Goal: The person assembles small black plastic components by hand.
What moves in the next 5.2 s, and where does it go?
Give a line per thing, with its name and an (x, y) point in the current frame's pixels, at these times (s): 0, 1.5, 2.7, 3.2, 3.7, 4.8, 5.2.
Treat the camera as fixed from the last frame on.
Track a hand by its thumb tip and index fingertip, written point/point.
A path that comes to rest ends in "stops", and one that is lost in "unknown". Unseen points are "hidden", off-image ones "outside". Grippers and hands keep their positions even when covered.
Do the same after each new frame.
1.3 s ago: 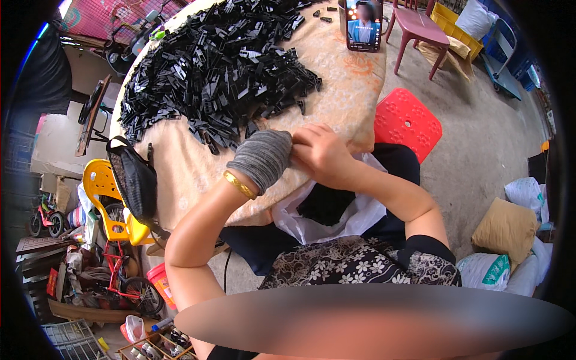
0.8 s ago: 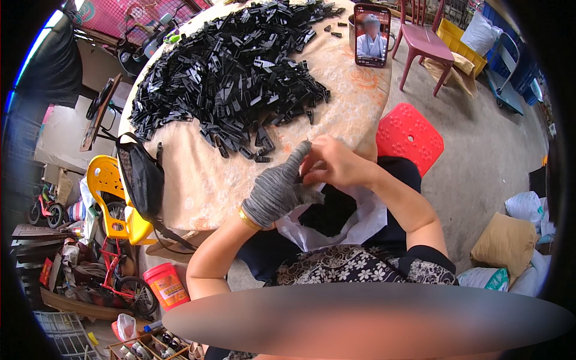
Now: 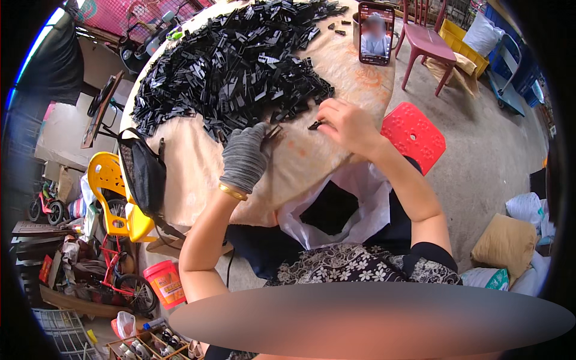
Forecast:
black plastic clip body: (273, 132) hidden (296, 184) hidden hidden hidden hidden
small black plastic insert: (315, 125) hidden (309, 176) hidden hidden hidden hidden
black plastic clip body: hidden hidden hidden hidden (240, 150) (280, 176) (284, 173)
small black plastic insert: hidden hidden hidden hidden (295, 157) (304, 167) (306, 164)
left hand: (267, 142)/(265, 125) (306, 157)/(293, 149) (303, 188)/(294, 146) (249, 145)/(233, 151) (231, 154)/(242, 152) (280, 176)/(280, 168) (274, 183)/(273, 170)
right hand: (321, 127)/(323, 121) (311, 154)/(309, 146) (309, 183)/(307, 171) (266, 155)/(259, 147) (297, 158)/(286, 151) (302, 174)/(298, 166) (302, 172)/(301, 164)

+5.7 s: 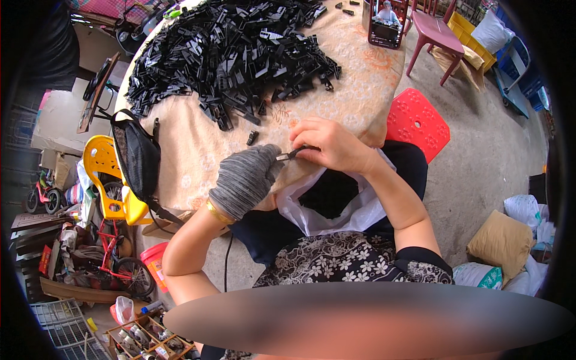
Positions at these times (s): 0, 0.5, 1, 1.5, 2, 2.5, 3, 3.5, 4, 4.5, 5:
black plastic clip body: (284, 157) (286, 155) (290, 153) (292, 150) (305, 177) hidden hidden hidden hidden hidden hidden
black plastic clip body: hidden hidden hidden hidden hidden (221, 115) (247, 120) (276, 147) (278, 149) (282, 148) hidden
small black plastic insert: hidden hidden hidden hidden hidden hidden (281, 150) (288, 141) (289, 145) (294, 142) hidden
left hand: (278, 166)/(276, 152) (279, 165)/(277, 153) (290, 161)/(282, 148) (289, 161)/(287, 142) (273, 155)/(265, 127) (228, 131)/(218, 112) (239, 139)/(243, 124) (267, 158)/(266, 147) (269, 159)/(270, 147) (273, 156)/(273, 144) (289, 154)/(277, 145)
right hand: (305, 156)/(301, 147) (303, 155)/(301, 146) (304, 157)/(297, 149) (306, 157)/(302, 147) (319, 181)/(315, 170) (273, 144)/(261, 140) (287, 152)/(282, 144) (293, 150)/(287, 144) (296, 148)/(291, 141) (297, 149)/(286, 135) (298, 149)/(296, 142)

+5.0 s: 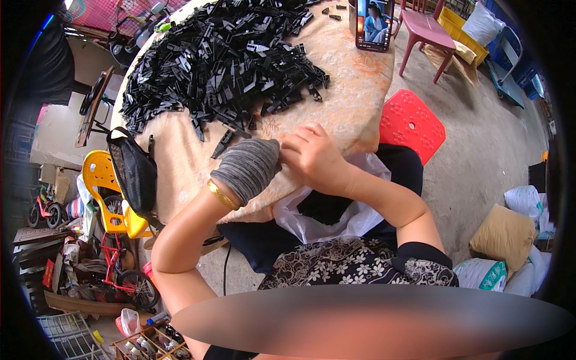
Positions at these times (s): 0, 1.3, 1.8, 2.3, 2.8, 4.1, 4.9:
black plastic clip body: (222, 144) (231, 138) (226, 149) (278, 148) (282, 146) hidden (284, 159)
small black plastic insert: hidden (314, 87) (296, 134) (294, 137) (297, 139) hidden hidden
left hand: (281, 166)/(269, 158) (240, 140)/(233, 133) (234, 157)/(225, 140) (268, 157)/(268, 147) (273, 155)/(272, 145) (291, 148)/(282, 136) (259, 133)/(253, 116)
right hand: (290, 161)/(287, 154) (316, 92)/(317, 87) (302, 135)/(296, 129) (300, 135)/(294, 132) (302, 140)/(296, 134) (298, 149)/(300, 144) (299, 160)/(297, 152)

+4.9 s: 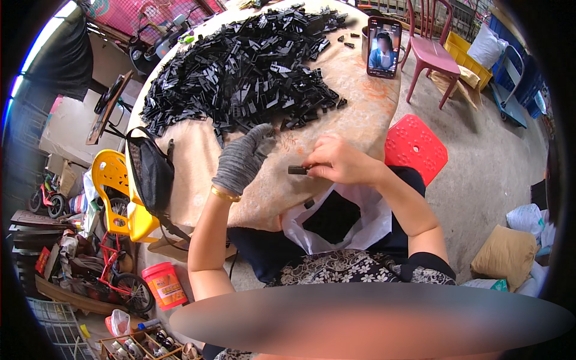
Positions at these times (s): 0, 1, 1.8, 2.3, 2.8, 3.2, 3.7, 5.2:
black plastic clip body: hidden (261, 149) (269, 156) (270, 156) hidden hidden hidden (286, 170)
left hand: (276, 146)/(270, 131) (259, 157)/(257, 152) (261, 166)/(262, 155) (264, 166)/(263, 155) (274, 160)/(269, 154) (275, 162)/(269, 154) (285, 176)/(285, 139) (251, 161)/(251, 150)
right hand: (310, 173)/(309, 166) (284, 146)/(278, 142) (288, 151)/(275, 140) (287, 153)/(284, 146) (281, 152)/(283, 150) (282, 155)/(280, 149) (288, 164)/(286, 156) (281, 154)/(275, 148)

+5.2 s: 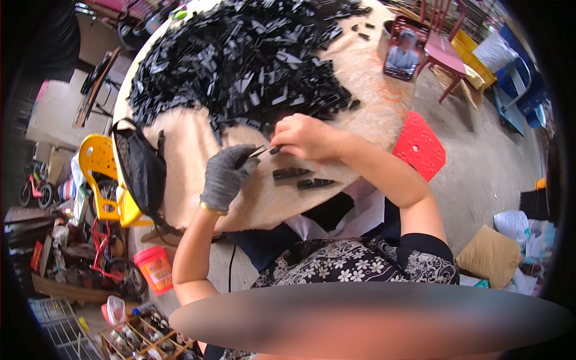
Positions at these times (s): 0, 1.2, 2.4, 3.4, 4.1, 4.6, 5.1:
black plastic clip body: (256, 152) hidden (292, 167) stops
left hand: (251, 158)/(250, 146) (268, 152)/(263, 152) (266, 154)/(257, 124) (250, 159)/(254, 155) (259, 165)/(257, 156) (264, 164)/(259, 155) (274, 158)/(265, 149)
right hand: (284, 152)/(278, 145) (280, 154)/(282, 148) (283, 139)/(283, 132) (281, 159)/(272, 153) (282, 151)/(277, 145) (283, 150)/(282, 145) (282, 154)/(284, 150)

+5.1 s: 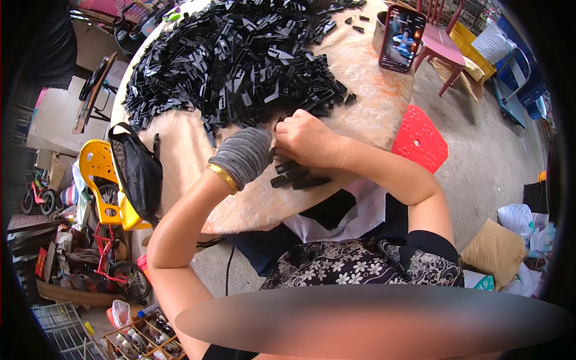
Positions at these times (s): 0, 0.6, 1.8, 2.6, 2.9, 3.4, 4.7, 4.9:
black plastic clip body: hidden hidden (266, 125) (256, 125) (274, 131) (282, 145) (289, 148) (291, 147)
small black plastic insert: hidden hidden (298, 131) (291, 142) (293, 146) (297, 144) stops
left hand: (271, 157)/(262, 147) (279, 154)/(262, 143) (248, 132)/(261, 118) (250, 124)/(262, 129) (267, 139)/(271, 131) (274, 153)/(273, 142) (287, 147)/(280, 139) (288, 150)/(279, 141)
right hand: (278, 152)/(281, 148) (281, 147)/(280, 144) (301, 140)/(301, 132) (296, 148)/(294, 141) (301, 147)/(296, 141) (305, 144)/(301, 138) (304, 149)/(301, 142) (302, 148)/(301, 140)

